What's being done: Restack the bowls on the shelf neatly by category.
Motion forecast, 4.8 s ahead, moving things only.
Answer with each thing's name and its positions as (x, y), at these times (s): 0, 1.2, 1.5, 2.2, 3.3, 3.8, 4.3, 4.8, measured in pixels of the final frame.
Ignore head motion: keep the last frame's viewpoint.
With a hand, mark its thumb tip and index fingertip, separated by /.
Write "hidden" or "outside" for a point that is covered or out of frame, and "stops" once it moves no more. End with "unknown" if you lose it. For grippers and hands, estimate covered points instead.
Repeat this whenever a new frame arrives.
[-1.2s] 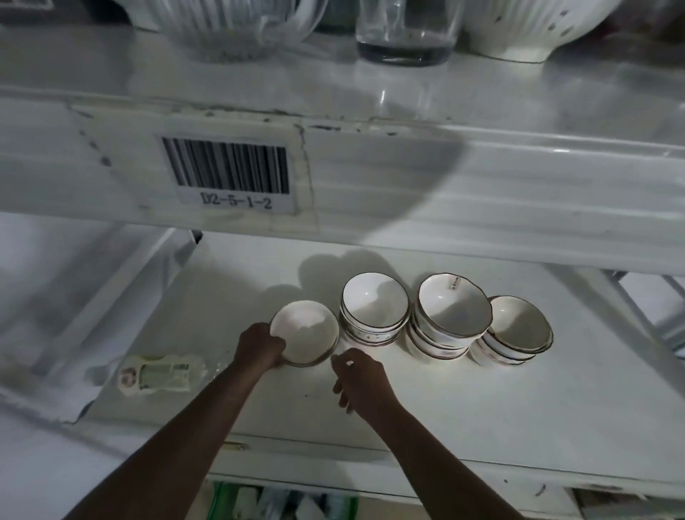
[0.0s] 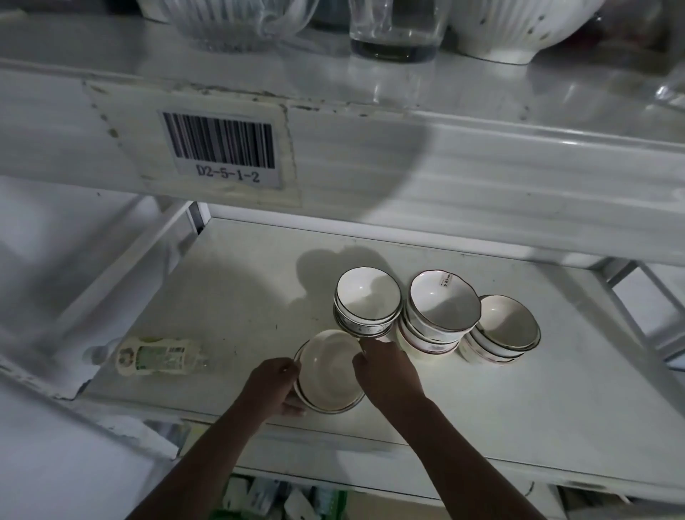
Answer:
white bowl with blue rim: (326, 376) (348, 274) (368, 279) (364, 285) (367, 286) (368, 287) (360, 294) (365, 286)
cream bowl with yellow rim: (332, 370) (469, 292) (541, 294) (521, 313) (514, 311) stops
left hand: (299, 365)/(304, 371) (310, 275)/(318, 291) (334, 280)/(341, 293) (333, 291)/(341, 302) (348, 302)/(356, 292) (354, 298)/(354, 285) (360, 340)/(354, 289) (377, 337)/(352, 283)
right hand: (364, 356)/(362, 361) (495, 302)/(492, 317) (564, 313)/(557, 325) (542, 336)/(531, 332) (535, 334)/(522, 334) (527, 330)/(519, 337) (543, 345)/(534, 348) (470, 397)/(468, 404)

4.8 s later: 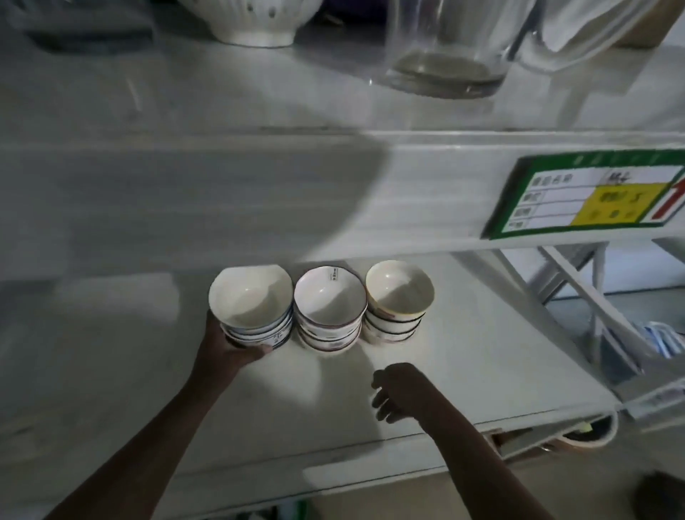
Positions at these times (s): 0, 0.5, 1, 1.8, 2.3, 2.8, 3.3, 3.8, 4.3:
left hand: (272, 351)/(239, 298) (272, 352)/(239, 300) (269, 347)/(236, 300) (271, 344)/(233, 297) (254, 356)/(225, 297) (239, 314)/(227, 282) (233, 318)/(226, 286) (233, 318)/(227, 289) (235, 311)/(226, 288)
right hand: (374, 385)/(374, 392) (261, 343)/(274, 325) (270, 332)/(270, 334) (272, 333)/(268, 335) (312, 353)/(304, 355) (354, 316)/(347, 317) (360, 308)/(348, 325) (360, 306)/(350, 308) (362, 306)/(350, 311)

